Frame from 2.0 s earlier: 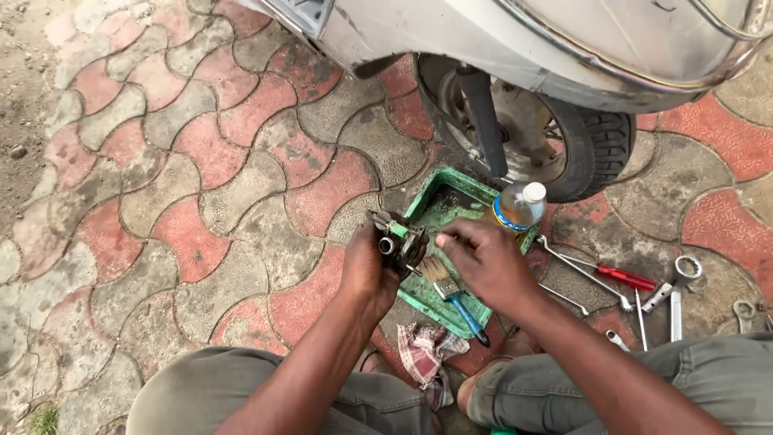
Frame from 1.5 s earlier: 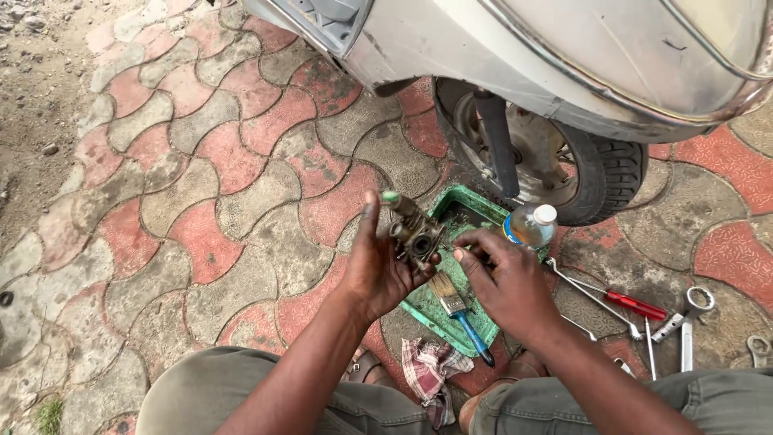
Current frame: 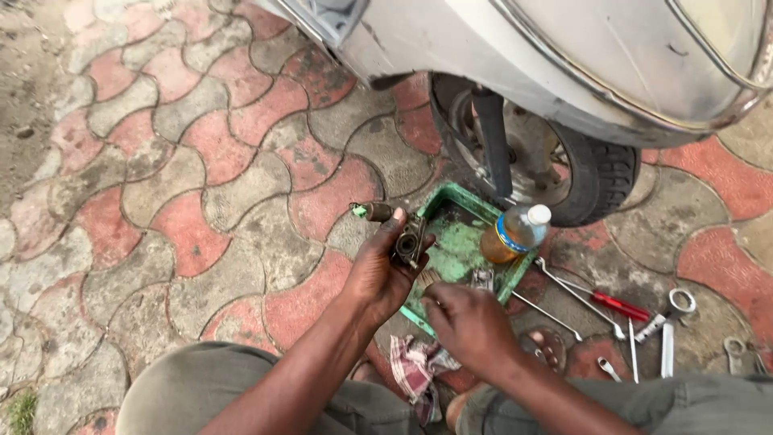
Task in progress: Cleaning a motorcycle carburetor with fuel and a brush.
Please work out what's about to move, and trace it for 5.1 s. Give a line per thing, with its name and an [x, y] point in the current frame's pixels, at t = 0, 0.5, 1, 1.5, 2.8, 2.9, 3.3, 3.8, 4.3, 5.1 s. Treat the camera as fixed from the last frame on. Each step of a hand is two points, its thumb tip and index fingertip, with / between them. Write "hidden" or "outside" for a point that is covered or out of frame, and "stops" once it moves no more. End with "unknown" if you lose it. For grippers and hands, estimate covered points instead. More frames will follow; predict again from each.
metal carburetor with green connector: [407, 238] [409, 227] [409, 255] [408, 264] [419, 269] [417, 269] [416, 273] [423, 282] [424, 278] [433, 258]
left hand: [401, 208]/[411, 216] [397, 201]/[422, 212] [400, 206]/[420, 215] [425, 213]/[428, 232] [443, 224]/[426, 245] [435, 215]/[432, 242] [440, 225]/[433, 245] [450, 235]/[432, 257] [449, 231]/[432, 253] [433, 219]/[433, 230]
right hand: [432, 292]/[430, 284] [477, 253]/[478, 253] [469, 252]/[466, 242] [438, 276]/[434, 262] [440, 270]/[448, 270] [438, 272]/[441, 265] [438, 284]/[441, 287] [447, 294]/[436, 280] [454, 291]/[449, 286] [461, 249]/[451, 248]

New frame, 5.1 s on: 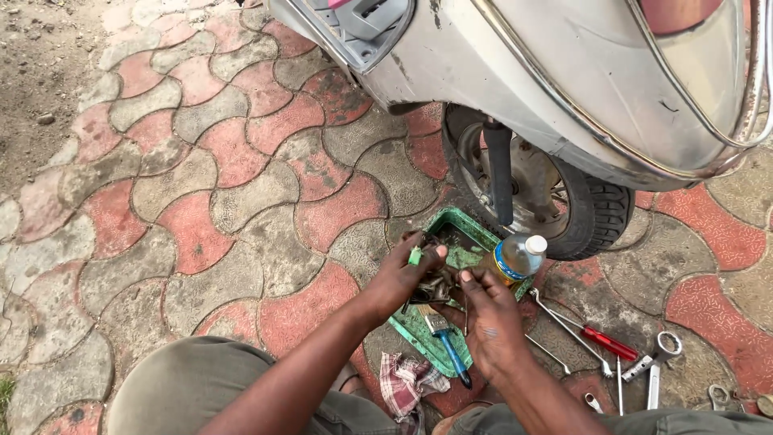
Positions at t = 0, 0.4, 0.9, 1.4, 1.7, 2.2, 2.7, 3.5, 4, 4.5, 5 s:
metal carburetor with green connector: [435, 282] [421, 268] [412, 255] [408, 264] [409, 262] [411, 263] [404, 292] [399, 289] [409, 276] [406, 284] [399, 282]
left hand: [439, 244]/[437, 256] [419, 233]/[425, 253] [418, 222]/[425, 245] [399, 240]/[404, 258] [391, 239]/[398, 256] [410, 217]/[418, 237] [437, 246]/[419, 282] [423, 237]/[415, 270] [426, 248]/[413, 272] [418, 238]/[415, 268] [408, 227]/[411, 265]
right hand: [463, 275]/[453, 274] [433, 302]/[432, 294] [435, 282]/[433, 273] [420, 291]/[426, 293] [419, 299]/[417, 298] [458, 276]/[460, 270] [434, 307]/[434, 304] [426, 287]/[431, 285] [427, 278]/[426, 288] [433, 288]/[432, 284] [422, 287]/[430, 287]

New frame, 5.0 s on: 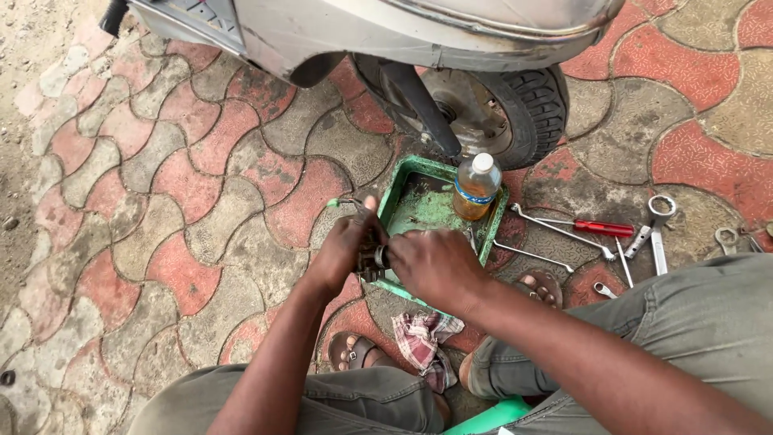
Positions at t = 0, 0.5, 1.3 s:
left hand: [360, 200]/[381, 235] [347, 202]/[376, 241] [380, 233]/[380, 241]
right hand: [396, 253]/[406, 250] [387, 258]/[402, 262] [397, 276]/[402, 271]

